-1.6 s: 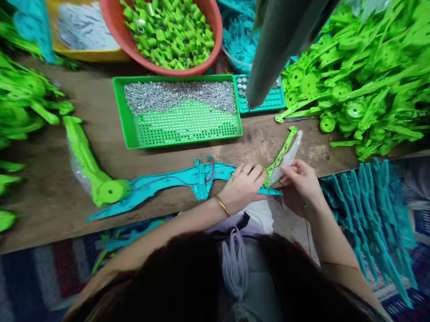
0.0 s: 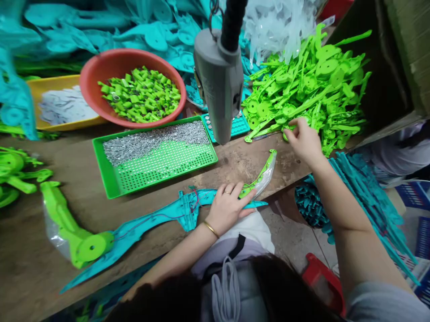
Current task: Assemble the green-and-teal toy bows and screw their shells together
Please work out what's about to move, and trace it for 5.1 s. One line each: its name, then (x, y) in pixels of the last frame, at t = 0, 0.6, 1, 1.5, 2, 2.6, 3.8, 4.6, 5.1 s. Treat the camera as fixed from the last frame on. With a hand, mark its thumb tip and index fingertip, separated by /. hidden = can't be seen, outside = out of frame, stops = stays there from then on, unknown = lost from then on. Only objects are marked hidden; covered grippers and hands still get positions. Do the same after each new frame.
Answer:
green limb cover with round hub: hidden hidden hidden hidden hidden (335, 105) (301, 145) (268, 178) (261, 177)
left hand: (253, 209)/(255, 191) (253, 209)/(254, 190) (253, 210)/(255, 190) (253, 210)/(255, 190) (253, 211)/(254, 191) (259, 208)/(256, 190) (254, 206)/(249, 187) (242, 209)/(235, 196) (242, 215)/(241, 204)
right hand: (284, 131)/(286, 126) (286, 95)/(284, 93) (274, 100)/(270, 100) (310, 69)/(307, 60) (256, 88)/(252, 89) (323, 107)/(326, 88) (295, 150)/(286, 143) (251, 203)/(246, 180) (246, 206)/(238, 185)

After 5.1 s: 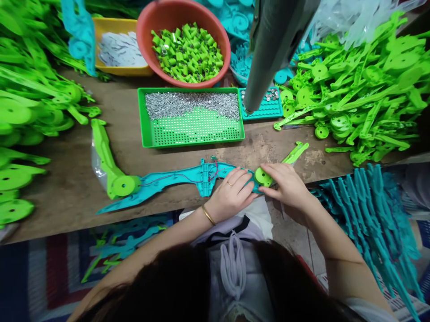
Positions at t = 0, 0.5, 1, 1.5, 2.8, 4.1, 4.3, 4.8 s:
teal toy bow body with green limbs: (205, 177) (205, 177) (205, 177) (205, 177) (203, 169) (202, 170) (200, 168) (205, 167)
clear plastic blade insert: (288, 167) (288, 167) (288, 167) (288, 167) hidden hidden hidden (320, 163)
green limb cover with round hub: (284, 165) (283, 164) (282, 163) (283, 164) (308, 161) (315, 168) (319, 170) (311, 163)
left hand: (255, 196)/(257, 185) (264, 197)/(267, 187) (267, 194)/(270, 182) (262, 194)/(271, 184) (291, 173)/(283, 175) (271, 181)/(265, 174) (270, 177)/(265, 172) (269, 176)/(264, 172)
right hand: (260, 189)/(257, 166) (263, 189)/(260, 163) (297, 147)/(298, 140) (298, 146)/(303, 144) (286, 170)/(288, 165) (278, 178)/(281, 170) (277, 188)/(280, 166) (305, 169)/(295, 156)

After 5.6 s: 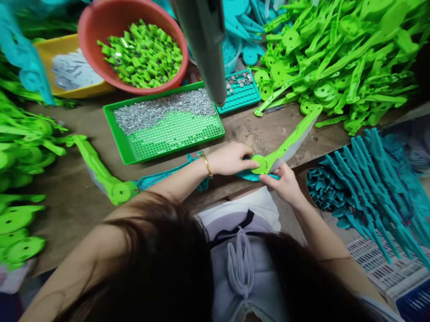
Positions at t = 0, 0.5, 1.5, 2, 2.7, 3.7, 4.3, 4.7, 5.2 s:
clear plastic blade insert: (292, 150) (276, 151) stops
green limb cover with round hub: (286, 146) (270, 148) stops
left hand: (258, 165)/(251, 164) (182, 159)/(187, 153) (203, 176)/(211, 170) (209, 177)/(214, 175) (209, 176)/(214, 174) (208, 175)/(214, 170) (208, 177)/(213, 170) (208, 176)/(213, 170) (212, 173)/(215, 172)
right hand: (259, 177)/(264, 163) (271, 166)/(275, 163) (210, 163)/(204, 162) (210, 166)/(208, 165) (209, 167)/(209, 166) (214, 178)/(211, 176) (212, 179)/(215, 175) (214, 173)/(217, 169) (222, 171)/(218, 168)

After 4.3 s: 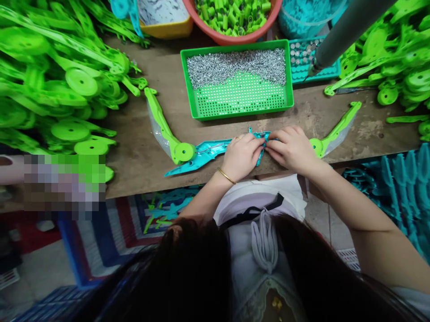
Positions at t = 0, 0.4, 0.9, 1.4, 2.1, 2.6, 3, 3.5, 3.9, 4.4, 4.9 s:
left hand: (262, 147)/(264, 142) (263, 145)/(264, 142) (268, 143)/(266, 145) stops
right hand: (268, 149)/(267, 147) (270, 144)/(270, 141) (282, 143)/(275, 140) (275, 146)/(273, 145) (288, 148)/(285, 147) (279, 158)/(277, 152) (284, 158)/(278, 152) (273, 150)/(273, 150) (270, 152)/(267, 152) (269, 144)/(271, 145) (282, 143)/(280, 140)

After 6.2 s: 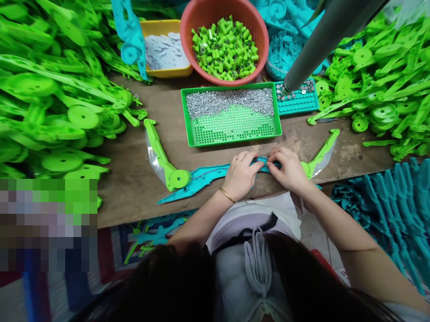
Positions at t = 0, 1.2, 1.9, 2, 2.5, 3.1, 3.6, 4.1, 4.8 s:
right hand: (267, 162)/(267, 164) (264, 166)/(266, 165) (267, 163)/(267, 165) (267, 162)/(267, 165) (269, 161)/(268, 163) (285, 173)/(285, 172) (289, 173)/(285, 176) (288, 176)/(285, 176) (269, 166)/(265, 165)

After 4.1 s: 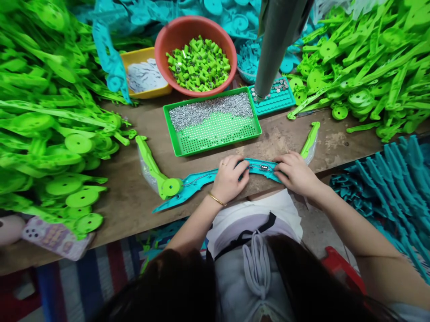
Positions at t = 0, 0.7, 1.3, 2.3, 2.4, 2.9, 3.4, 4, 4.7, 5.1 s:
left hand: (247, 170)/(250, 165) (248, 171)/(250, 166) (248, 171)/(250, 168) (262, 173)/(262, 165) (269, 176)/(267, 167) (270, 181)/(271, 167) (270, 180)/(271, 170) stops
right hand: (276, 173)/(274, 173) (255, 165)/(252, 165) (255, 162)/(256, 163) (273, 171)/(275, 172) (274, 172)/(275, 173) (275, 172)/(273, 174) (275, 172)/(274, 173) (275, 173)/(276, 175) (276, 174)/(274, 174) (292, 175)/(287, 171)

